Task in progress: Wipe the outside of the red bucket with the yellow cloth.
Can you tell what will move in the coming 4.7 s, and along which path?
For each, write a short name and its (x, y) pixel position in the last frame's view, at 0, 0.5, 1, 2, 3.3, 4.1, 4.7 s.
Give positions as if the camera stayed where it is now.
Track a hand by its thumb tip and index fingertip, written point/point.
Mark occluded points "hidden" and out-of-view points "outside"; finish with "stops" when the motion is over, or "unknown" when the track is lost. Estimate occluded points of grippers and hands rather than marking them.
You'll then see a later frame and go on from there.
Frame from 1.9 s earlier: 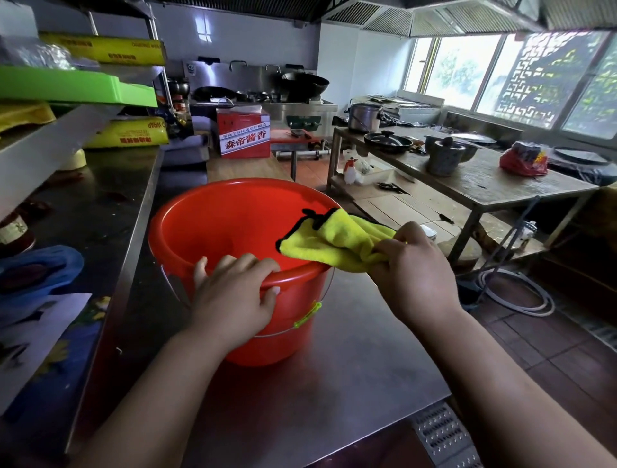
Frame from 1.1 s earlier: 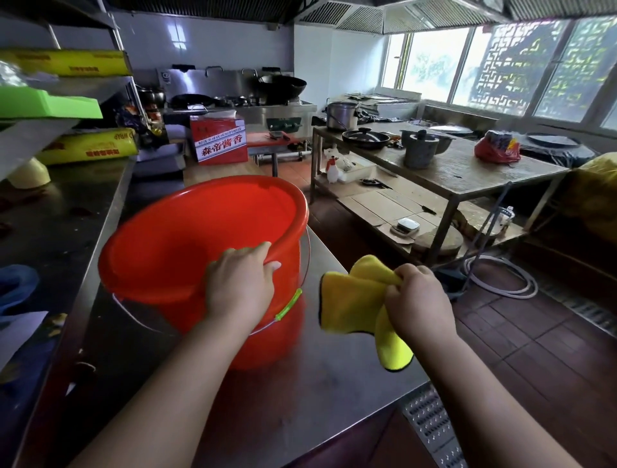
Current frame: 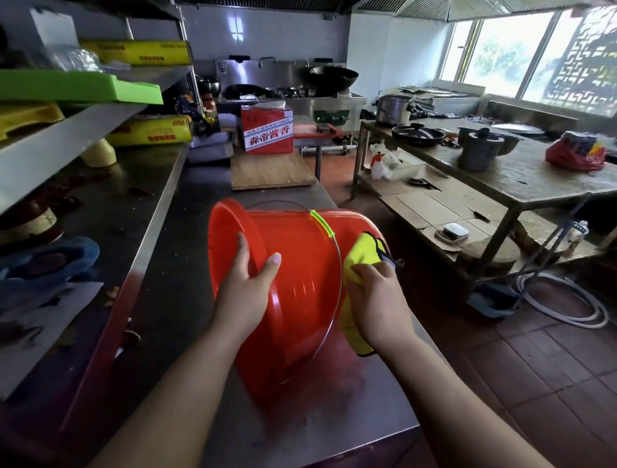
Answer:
red plastic bucket: (297, 285) (289, 278) (307, 308) (300, 281) (307, 278) (307, 275) (302, 268)
yellow cloth with black trim: (362, 285) (357, 278) (381, 254) (357, 235) (322, 251) (311, 254) (359, 251)
left hand: (279, 250)/(242, 225) (289, 289)/(275, 266) (278, 216)/(262, 248) (272, 215)/(241, 217) (253, 198)/(252, 216) (249, 196)/(248, 214) (261, 196)/(241, 192)
right hand: (352, 278)/(350, 265) (353, 276)/(351, 263) (341, 257)/(344, 240) (319, 257)/(334, 238) (274, 253)/(290, 226) (262, 244)/(269, 214) (323, 234)/(337, 211)

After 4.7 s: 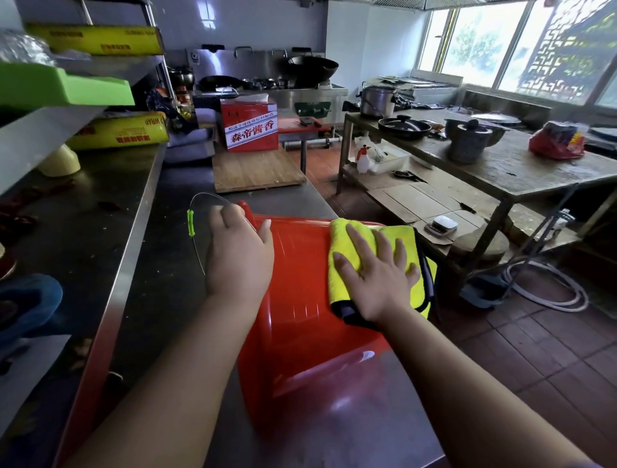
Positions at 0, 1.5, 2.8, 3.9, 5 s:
yellow cloth with black trim: (380, 272) (391, 270) (328, 272) (322, 275) (396, 285)
left hand: (265, 216)/(239, 210) (273, 231)/(240, 207) (241, 228)/(237, 207) (243, 224)/(242, 207) (258, 246)/(241, 215)
right hand: (337, 254)/(350, 225) (361, 246)/(374, 223) (276, 251)/(272, 220) (267, 256)/(265, 223) (368, 264)/(371, 238)

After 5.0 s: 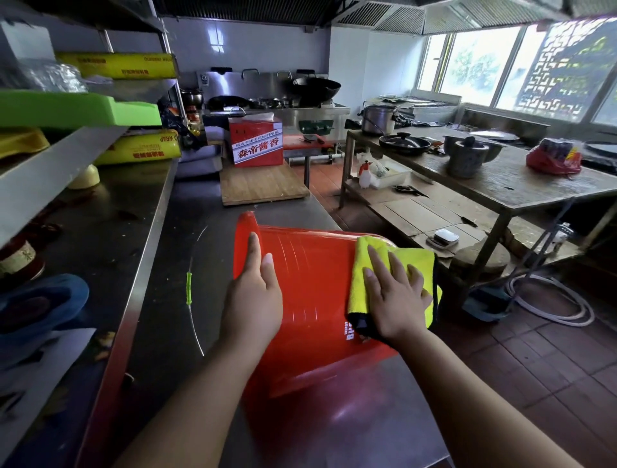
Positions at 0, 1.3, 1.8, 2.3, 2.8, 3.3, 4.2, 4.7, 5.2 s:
red plastic bucket: (318, 304) (311, 321) (318, 321) (312, 316) (307, 312) (312, 302) (315, 291) (315, 288) (314, 301)
yellow cloth with black trim: (393, 288) (368, 285) (324, 284) (388, 289) (355, 283) (306, 277) (311, 269) (381, 269) (373, 276)
left hand: (267, 249)/(252, 221) (236, 237)/(234, 225) (234, 237)/(233, 226) (241, 230)/(235, 220) (245, 245)/(236, 231) (234, 244)/(231, 228) (237, 229)/(238, 217) (245, 230)/(240, 212) (259, 241)/(238, 220)
right hand: (367, 268)/(370, 245) (328, 263)/(331, 238) (281, 257)/(278, 230) (365, 263)/(368, 242) (320, 261)/(323, 236) (257, 268)/(250, 234) (266, 259)/(262, 229) (360, 252)/(363, 232) (348, 258)/(346, 235)

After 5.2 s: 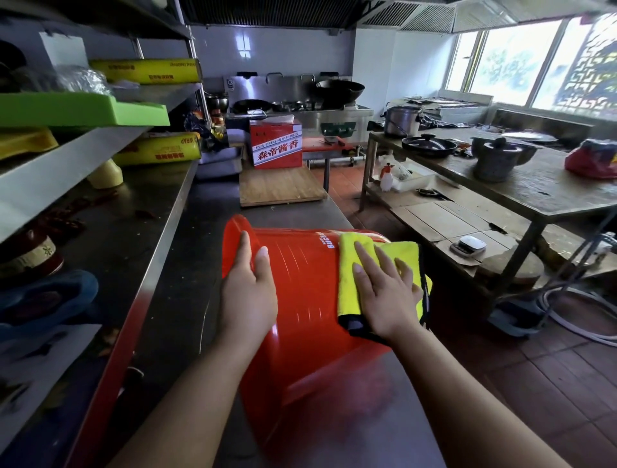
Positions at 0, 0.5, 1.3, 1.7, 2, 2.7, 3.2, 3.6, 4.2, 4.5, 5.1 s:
red plastic bucket: (316, 309) (319, 315) (316, 311) (318, 313) (316, 308) (318, 312) (317, 321) (317, 313) (315, 317) (316, 314) (317, 320)
yellow cloth with black trim: (383, 285) (378, 278) (390, 281) (314, 288) (383, 283) (382, 282) (313, 282) (382, 280) (321, 283) (385, 283) (391, 290)
left hand: (260, 244)/(242, 222) (245, 235)/(237, 224) (239, 230)/(235, 221) (236, 230)/(234, 222) (240, 222)/(236, 218) (250, 252)/(236, 235) (229, 232)/(231, 232) (234, 229)/(241, 234) (231, 223)/(235, 229) (242, 226)/(224, 221) (254, 252)/(227, 228)
right hand: (356, 264)/(356, 240) (341, 247)/(341, 230) (361, 256)/(365, 235) (259, 276)/(256, 240) (352, 264)/(356, 240) (352, 260)/(353, 237) (253, 261)/(248, 234) (345, 258)/(348, 236) (272, 266)/(271, 237) (353, 257)/(356, 238) (358, 252)/(361, 237)

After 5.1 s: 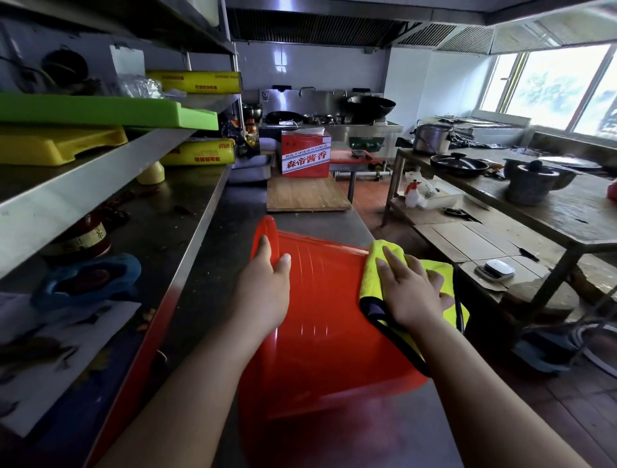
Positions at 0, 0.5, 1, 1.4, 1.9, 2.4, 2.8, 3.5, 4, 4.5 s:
red plastic bucket: (337, 318) (331, 321) (330, 313) (329, 314) (315, 304) (319, 298) (325, 301) (325, 298) (334, 298) (335, 293)
yellow cloth with black trim: (412, 299) (333, 288) (398, 290) (341, 293) (377, 283) (373, 281) (384, 283) (381, 276) (333, 271) (403, 278)
left hand: (284, 248)/(261, 225) (269, 223)/(258, 216) (270, 225)/(259, 216) (271, 228)/(257, 216) (261, 281)/(253, 263) (258, 283)/(251, 251) (280, 262)/(270, 236) (277, 231)/(271, 214) (275, 229)/(271, 215) (289, 248)/(275, 223)
right hand: (381, 259)/(384, 245) (287, 257)/(287, 232) (369, 261)/(370, 241) (298, 270)/(299, 242) (343, 256)/(346, 235) (341, 255)/(344, 235) (348, 253)/(350, 236) (347, 252)/(348, 233) (283, 251)/(279, 227) (379, 253)/(377, 238)

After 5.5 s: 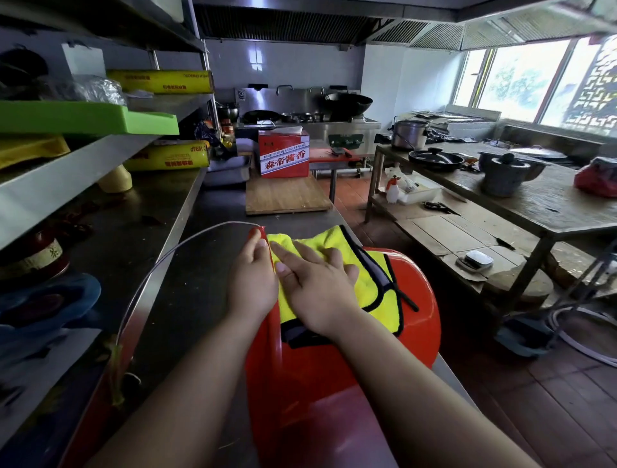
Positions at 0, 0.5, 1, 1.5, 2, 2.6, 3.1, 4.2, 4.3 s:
red plastic bucket: (339, 326) (335, 320) (332, 323) (331, 322) (344, 338) (341, 331) (343, 330) (347, 336) (354, 348)
yellow cloth with black trim: (335, 286) (409, 295) (360, 298) (405, 300) (414, 305) (384, 294) (362, 297) (424, 309) (437, 310)
left hand: (259, 236)/(257, 224) (263, 231)/(258, 222) (259, 229)/(257, 224) (279, 260)/(258, 237) (278, 244)/(269, 232) (271, 235)/(264, 225) (271, 232)/(263, 225) (281, 261)/(287, 311) (285, 251)/(290, 301)
right hand: (279, 261)/(271, 237) (378, 263)/(380, 244) (321, 279)/(318, 251) (379, 268)/(381, 249) (373, 269)/(372, 250) (345, 268)/(341, 246) (315, 268)/(313, 242) (394, 274)/(394, 256) (400, 269)/(398, 255)

